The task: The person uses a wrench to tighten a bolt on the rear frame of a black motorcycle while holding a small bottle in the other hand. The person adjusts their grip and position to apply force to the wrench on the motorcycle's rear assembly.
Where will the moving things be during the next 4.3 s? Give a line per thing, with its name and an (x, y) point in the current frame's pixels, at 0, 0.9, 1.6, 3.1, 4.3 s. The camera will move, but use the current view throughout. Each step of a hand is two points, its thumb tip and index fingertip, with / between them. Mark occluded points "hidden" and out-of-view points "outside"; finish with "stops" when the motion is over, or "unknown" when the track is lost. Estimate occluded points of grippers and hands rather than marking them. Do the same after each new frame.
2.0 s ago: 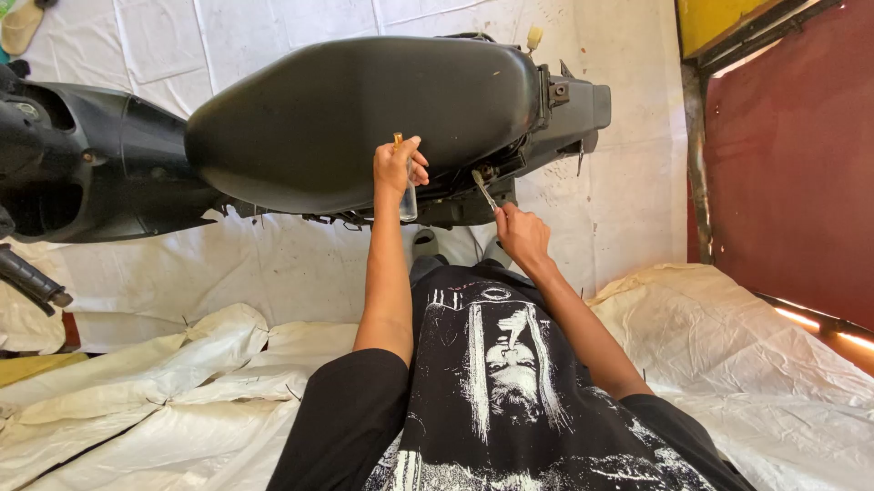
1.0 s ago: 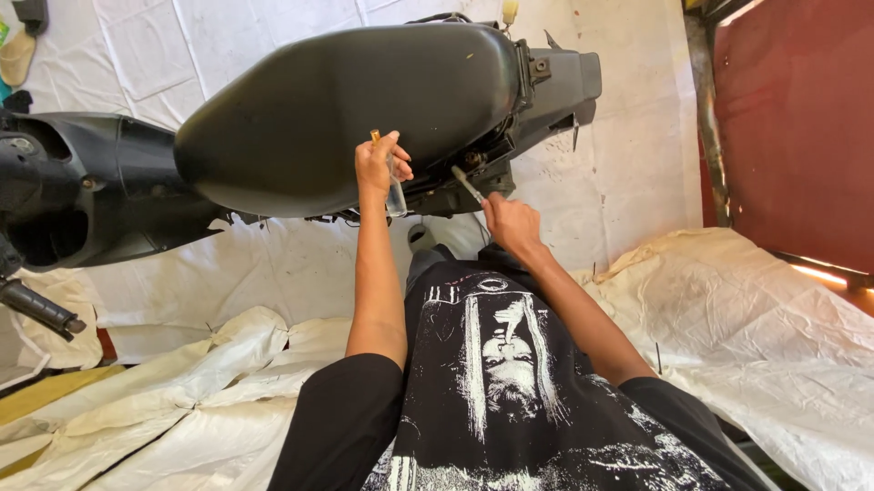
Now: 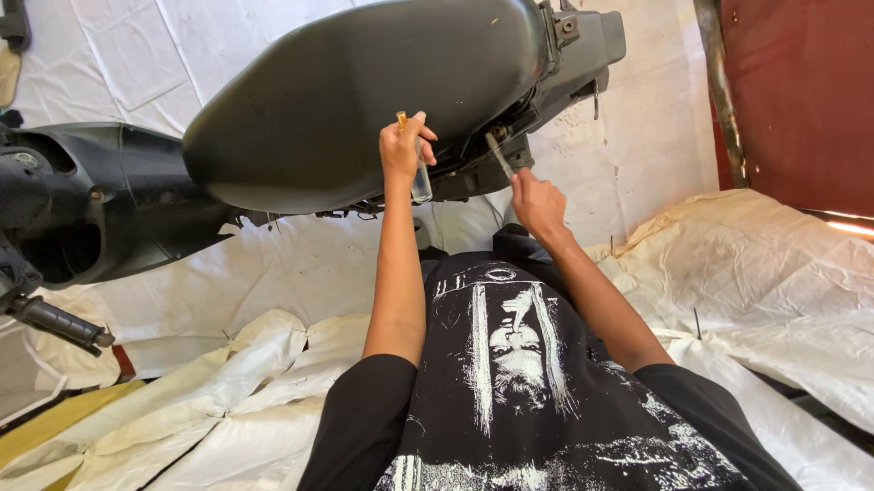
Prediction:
small clear bottle with gold cap: (417, 165) (456, 204) (436, 205) (423, 217) (425, 220)
left hand: (420, 119)/(430, 137) (462, 179)/(467, 209) (435, 181)/(444, 209) (423, 194)/(433, 217) (422, 196)/(433, 219)
right hand: (512, 177)/(520, 187) (519, 162)/(526, 173) (509, 151)/(515, 153) (510, 145)/(517, 149) (516, 139)/(520, 143)

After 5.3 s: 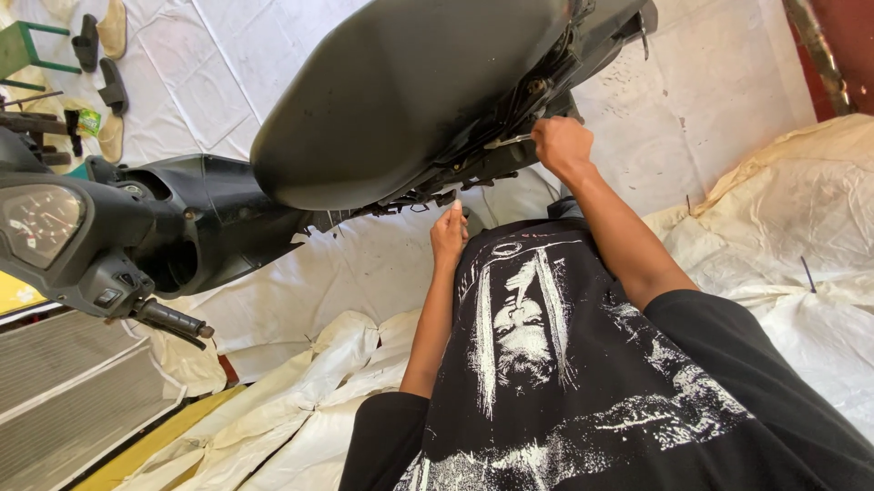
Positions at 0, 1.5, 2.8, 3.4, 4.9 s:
slim grey hand tool: (515, 139) (517, 138) (529, 144) (571, 127) (545, 148)
right hand: (538, 134)/(538, 135) (541, 135)/(541, 134) (552, 140)/(550, 137) (587, 129)/(586, 127) (568, 145)/(567, 143)

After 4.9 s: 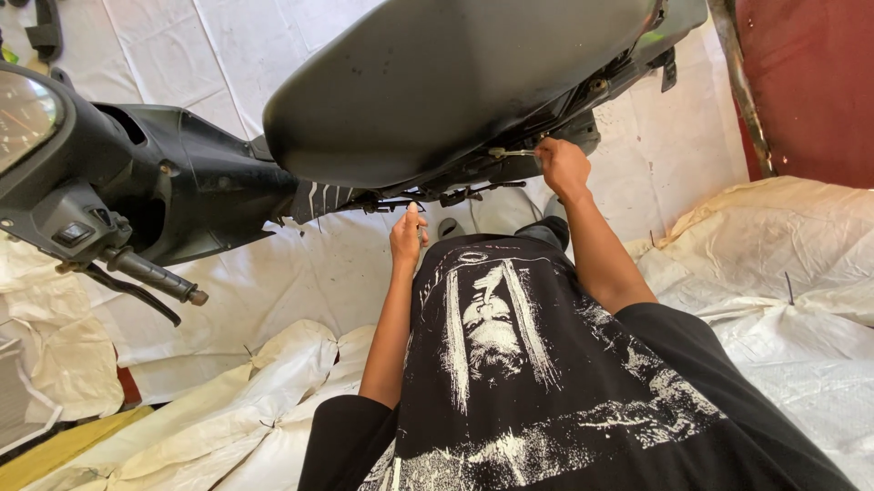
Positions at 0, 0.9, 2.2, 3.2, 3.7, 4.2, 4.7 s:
slim grey hand tool: (516, 153) (509, 149) (513, 160) (512, 147) (522, 155) (529, 147) (538, 146)
right hand: (538, 152)/(536, 151) (531, 149)/(529, 150) (528, 168)/(528, 170) (528, 154)/(528, 155) (541, 164)/(540, 164) (545, 157)/(546, 160) (555, 157)/(555, 161)

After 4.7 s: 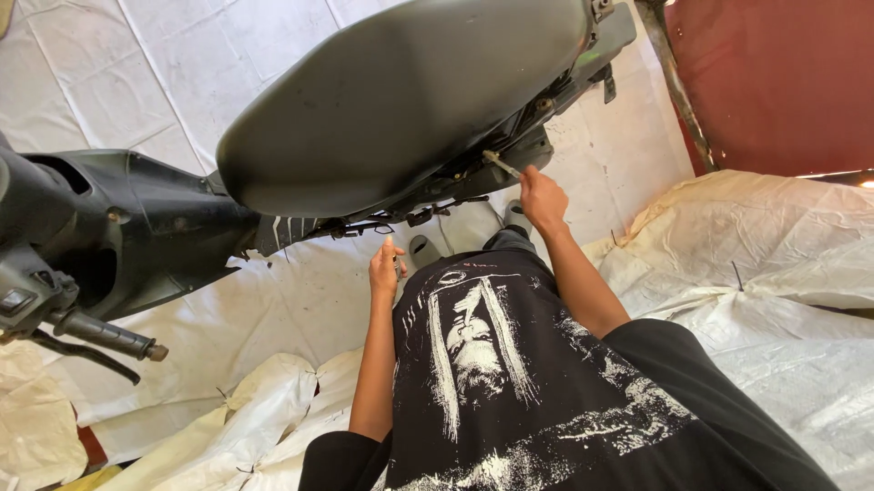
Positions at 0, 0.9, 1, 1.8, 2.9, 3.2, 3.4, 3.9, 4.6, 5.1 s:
slim grey hand tool: (505, 166) (485, 163) (489, 157) (448, 157) (431, 152) (438, 149) (427, 155) (434, 150) (427, 157) (419, 172)
small clear bottle with gold cap: (395, 262) (397, 255) (396, 254) (383, 219) (394, 230) (392, 230) (392, 230) (391, 226) (356, 203) (351, 164)
left hand: (390, 239)/(403, 254) (390, 232)/(404, 249) (390, 230)/(403, 247) (386, 199)/(393, 225) (394, 213)/(405, 220) (387, 212)/(399, 203) (387, 214)/(396, 199) (382, 208)/(392, 198) (375, 182)/(368, 179) (363, 140)/(365, 156)
right hand: (522, 177)/(522, 180) (503, 178)/(505, 180) (505, 174)/(507, 178) (461, 176)/(469, 177) (446, 168)/(454, 172) (449, 164)/(461, 169) (441, 174)/(450, 180) (445, 170)/(455, 171) (441, 175)/(448, 177) (433, 185)/(441, 187)

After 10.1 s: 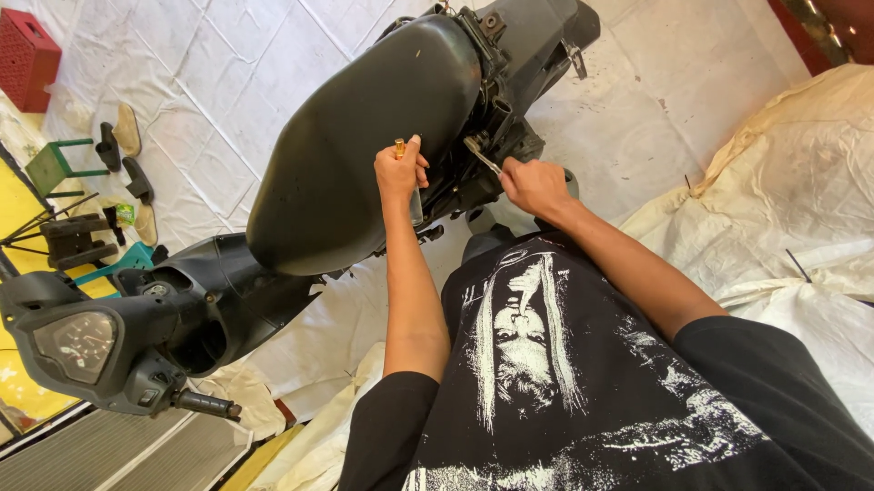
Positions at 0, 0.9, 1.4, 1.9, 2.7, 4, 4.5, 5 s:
slim grey hand tool: (486, 161) (482, 163) (479, 173) (481, 167) (491, 148) (505, 146) (512, 138) (500, 154)
right hand: (504, 174)/(514, 176) (502, 173)/(510, 180) (497, 185)/(506, 189) (497, 183)/(504, 185) (506, 167)/(511, 167) (519, 161)/(522, 163) (524, 152)/(526, 155) (515, 165)/(520, 171)

